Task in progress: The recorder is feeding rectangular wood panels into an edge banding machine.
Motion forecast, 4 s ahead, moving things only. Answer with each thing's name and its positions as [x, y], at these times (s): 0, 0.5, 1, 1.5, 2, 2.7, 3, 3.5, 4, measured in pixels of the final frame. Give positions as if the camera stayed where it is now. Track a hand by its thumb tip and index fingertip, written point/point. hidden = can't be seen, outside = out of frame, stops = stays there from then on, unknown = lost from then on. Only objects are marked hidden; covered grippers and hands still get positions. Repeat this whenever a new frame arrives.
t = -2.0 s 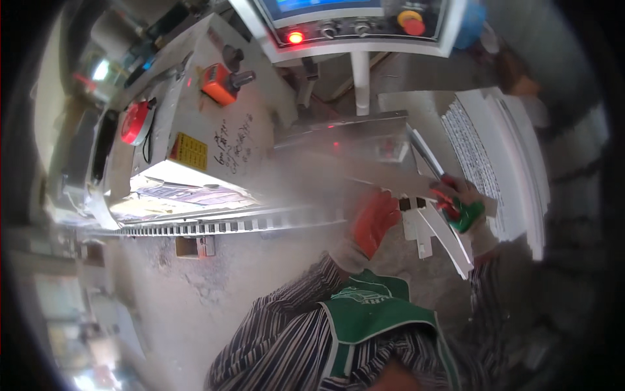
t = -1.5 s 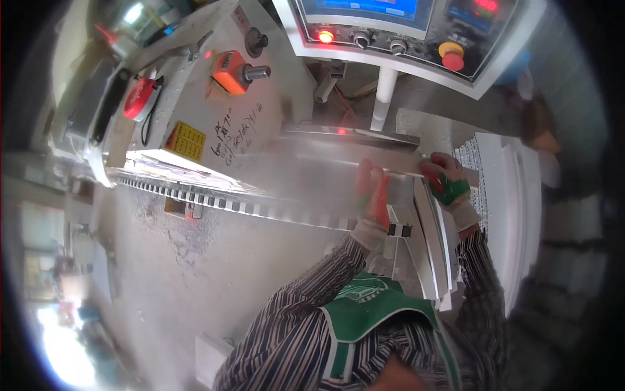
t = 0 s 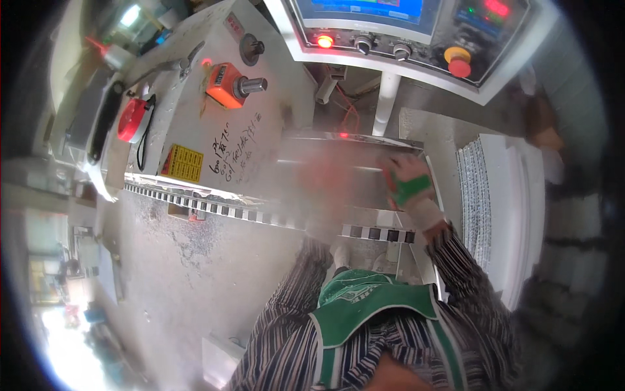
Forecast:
narrow white wood strip: [347, 154] [334, 155] [299, 150] [291, 145] hidden hidden hidden hidden hidden
narrow white wood strip: [444, 231] [444, 231] [444, 231] [444, 231] [428, 201] [428, 193] [396, 170] [350, 142] [355, 140]
left hand: [326, 166]/[322, 156] [317, 168]/[311, 157] [336, 253]/[336, 237] [327, 257]/[331, 245] [364, 243]/[366, 234] [372, 223]/[382, 207] [352, 190]/[351, 173] [353, 161]/[349, 148] [355, 162]/[341, 148]
right hand: [386, 177]/[383, 162] [377, 167]/[370, 153] [337, 155]/[337, 140] [437, 195]/[450, 180] [429, 221]/[443, 208] [444, 236]/[458, 216] [405, 187]/[404, 163] [424, 168]/[423, 148] [428, 164]/[429, 148]

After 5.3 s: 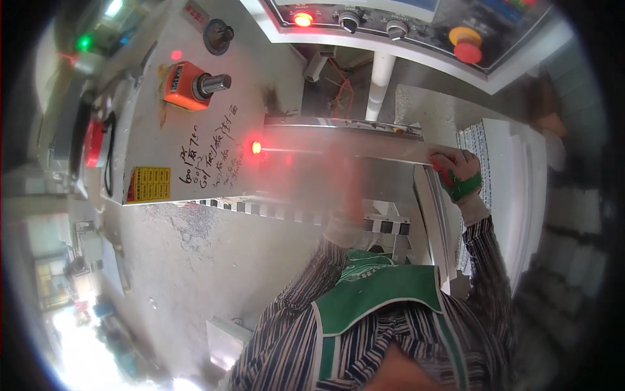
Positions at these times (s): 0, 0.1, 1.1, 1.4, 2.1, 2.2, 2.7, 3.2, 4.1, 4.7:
narrow white wood strip: [359, 145] [360, 145] [338, 143] [329, 141] [301, 141] [296, 141] [293, 146] hidden hidden hidden
narrow white wood strip: hidden hidden hidden hidden hidden hidden hidden [403, 219] [443, 200] [398, 216]
left hand: [348, 163]/[337, 147] [348, 163]/[337, 147] [305, 150]/[299, 139] [318, 162]/[309, 148] [291, 177]/[292, 160] [304, 209]/[305, 188] [346, 249]/[350, 240] [399, 225]/[396, 217] [432, 225]/[429, 216] [377, 211]/[391, 208]
right hand: [440, 169]/[437, 157] [440, 170]/[436, 157] [400, 166]/[398, 152] [372, 161]/[371, 149] [323, 146]/[319, 140] [317, 144]/[313, 137] [382, 178]/[377, 162] [413, 235]/[425, 212] [452, 214]/[459, 204] [431, 245]/[438, 222]

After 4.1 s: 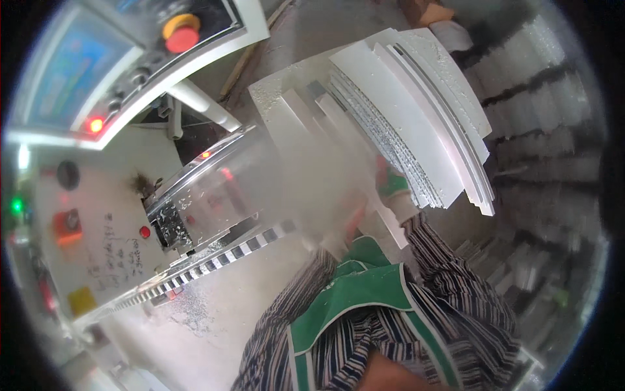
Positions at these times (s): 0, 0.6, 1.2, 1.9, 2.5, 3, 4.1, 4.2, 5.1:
narrow white wood strip: [359, 166] [292, 221] [217, 187] [239, 159] [235, 163] [247, 161] [289, 150] [286, 154] [240, 161]
left hand: [360, 197]/[356, 190] [268, 230]/[281, 218] [232, 221]/[222, 205] [251, 172]/[235, 165] [241, 182]/[227, 175] [281, 162]/[259, 133] [251, 179]/[231, 173] [261, 183]/[240, 175] [240, 181]/[233, 171]
right hand: [378, 172]/[381, 157] [351, 227]/[334, 203] [289, 171]/[269, 147] [316, 135]/[301, 119] [314, 136]/[294, 115] [347, 121]/[331, 104] [376, 160]/[360, 124] [371, 161]/[352, 125] [307, 141]/[288, 131]

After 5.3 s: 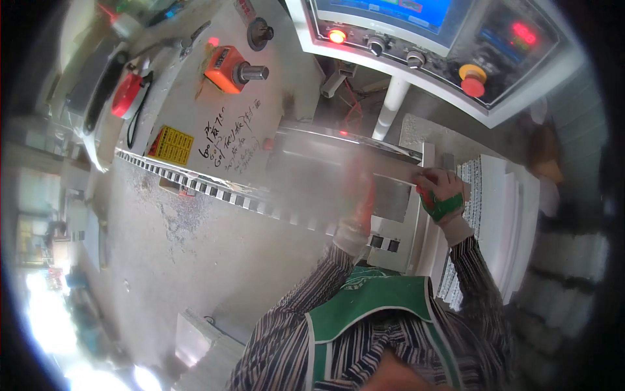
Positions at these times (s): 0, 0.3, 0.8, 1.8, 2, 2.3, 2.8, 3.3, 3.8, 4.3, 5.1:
narrow white wood strip: [369, 164] [356, 157] [339, 153] [322, 148] [309, 143] [303, 141] [292, 141] hidden hidden hidden hidden
narrow white wood strip: hidden hidden [440, 216] [440, 216] [440, 216] [440, 216] [440, 216] [444, 228] [441, 225] [423, 197] [394, 162]
left hand: [365, 178]/[356, 161] [347, 174]/[340, 158] [304, 152]/[305, 146] [316, 211]/[319, 192] [314, 255]/[316, 234] [285, 259]/[289, 247] [287, 279]/[291, 265] [297, 268]/[300, 255] [354, 251]/[357, 237] [400, 232]/[400, 210] [395, 181]/[382, 163]
right hand: [422, 191]/[419, 178] [405, 188]/[401, 174] [359, 170]/[356, 160] [347, 162]/[348, 153] [332, 156]/[334, 148] [315, 152]/[315, 145] [288, 142]/[291, 137] [428, 215]/[445, 204] [428, 239]/[443, 229] [443, 242]/[448, 221] [452, 202]/[454, 181]

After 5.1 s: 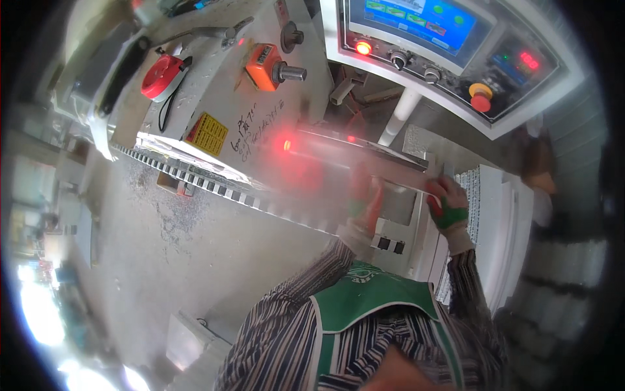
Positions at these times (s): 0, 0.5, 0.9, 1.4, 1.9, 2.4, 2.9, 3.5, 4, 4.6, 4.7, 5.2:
narrow white wood strip: [371, 163] [375, 156] [378, 161] [381, 159] [378, 154] [371, 149] [364, 145] [333, 164] [301, 163] [288, 197] [288, 197] hidden
left hand: [372, 181]/[362, 165] [359, 176]/[355, 162] [358, 177]/[349, 164] [363, 177]/[347, 162] [356, 178]/[347, 165] [358, 183]/[350, 166] [329, 163]/[324, 154] [346, 184]/[339, 170] [330, 242]/[330, 226] [301, 266]/[306, 252] [300, 267]/[304, 254] [339, 258]/[342, 244]
right hand: [428, 203]/[430, 183] [432, 198]/[434, 180] [445, 204]/[445, 184] [445, 202]/[445, 188] [442, 203]/[443, 190] [442, 203]/[440, 191] [422, 195]/[421, 185] [383, 182]/[382, 166] [359, 163]/[356, 148] [325, 179]/[326, 161] [344, 205]/[345, 187] [470, 249]/[484, 241]

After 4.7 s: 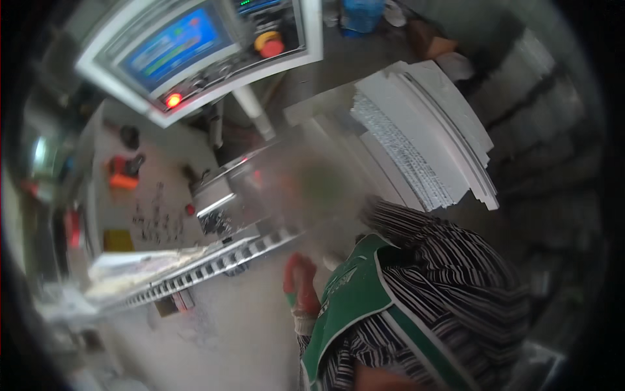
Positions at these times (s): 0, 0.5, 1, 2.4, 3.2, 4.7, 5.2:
narrow white wood strip: [456, 120] [453, 119] [447, 130] [449, 119] [306, 174] [262, 165] [269, 163]
left hand: [305, 258]/[302, 246] [329, 224]/[325, 213] [332, 220]/[326, 213] [326, 238]/[323, 225] [272, 185]/[279, 172] [261, 175]/[243, 172] [270, 178]/[252, 175]
right hand: [296, 179]/[285, 165] [433, 127]/[437, 111] [377, 186]/[376, 172] [463, 129]/[465, 124] [371, 173]/[353, 149] [334, 145]/[321, 137] [329, 146]/[317, 140]

